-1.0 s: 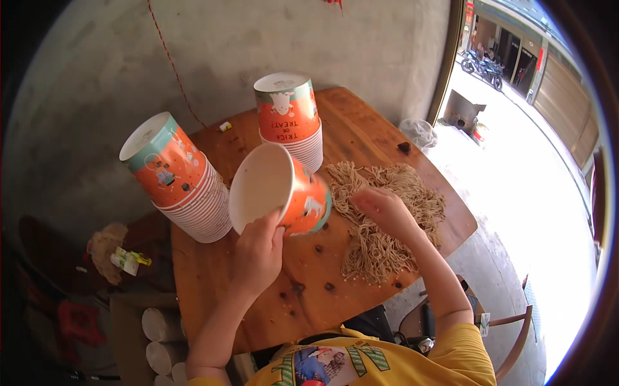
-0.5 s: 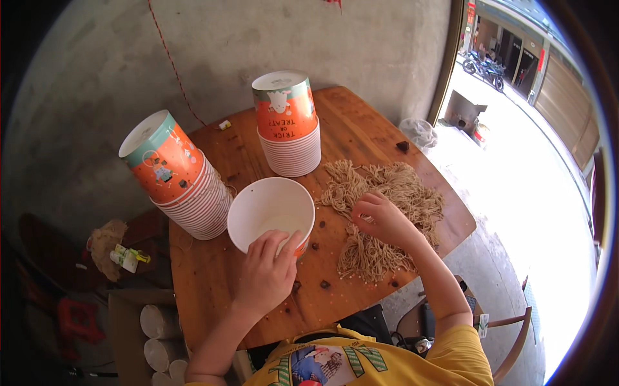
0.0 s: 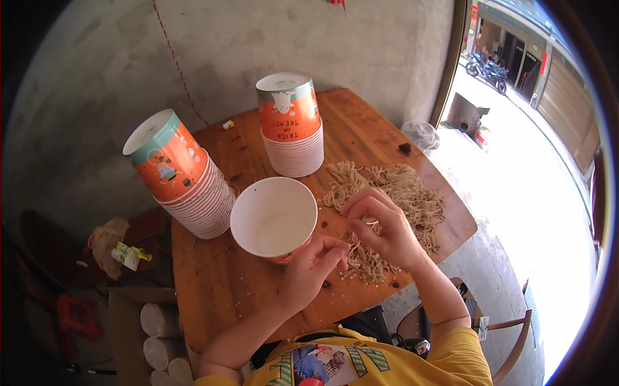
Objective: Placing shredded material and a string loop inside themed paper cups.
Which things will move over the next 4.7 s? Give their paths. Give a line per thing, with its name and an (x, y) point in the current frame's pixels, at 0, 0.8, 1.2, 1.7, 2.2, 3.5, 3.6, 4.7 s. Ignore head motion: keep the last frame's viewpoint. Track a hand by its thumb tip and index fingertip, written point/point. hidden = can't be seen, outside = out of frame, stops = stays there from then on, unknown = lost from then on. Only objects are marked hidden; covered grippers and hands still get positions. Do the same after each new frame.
piece of tan twine: (346, 244) (307, 275) (299, 257) (294, 253) (297, 250) (301, 234) (304, 230) (317, 235)
left hand: (337, 252)/(341, 242) (301, 280)/(292, 287) (282, 256)/(281, 249) (284, 252)/(293, 240) (293, 243)/(295, 244) (306, 234)/(312, 232) (309, 234)/(315, 231) (315, 232)/(315, 237)
right hand: (353, 228)/(354, 222) (311, 277)/(308, 274) (306, 261)/(313, 259) (298, 255)/(307, 251) (296, 253)/(306, 250) (308, 236)/(309, 228) (309, 231)/(309, 223) (321, 239)/(325, 236)

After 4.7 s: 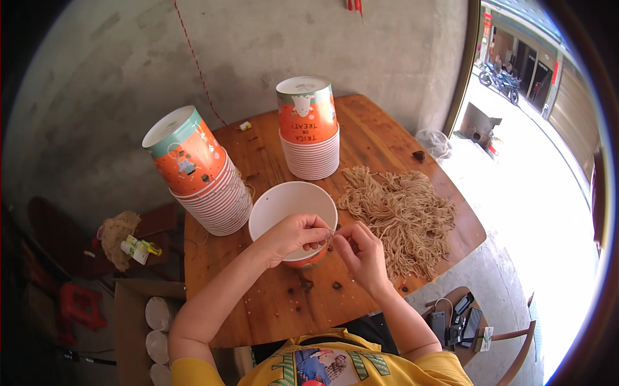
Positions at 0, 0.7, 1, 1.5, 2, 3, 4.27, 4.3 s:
left hand: (329, 232)/(329, 237) (320, 237)/(326, 232) (323, 238)/(326, 233) (321, 240)/(323, 227) (319, 236)/(317, 233) (326, 239)/(324, 222) (322, 238)/(319, 236) (321, 238)/(319, 235)

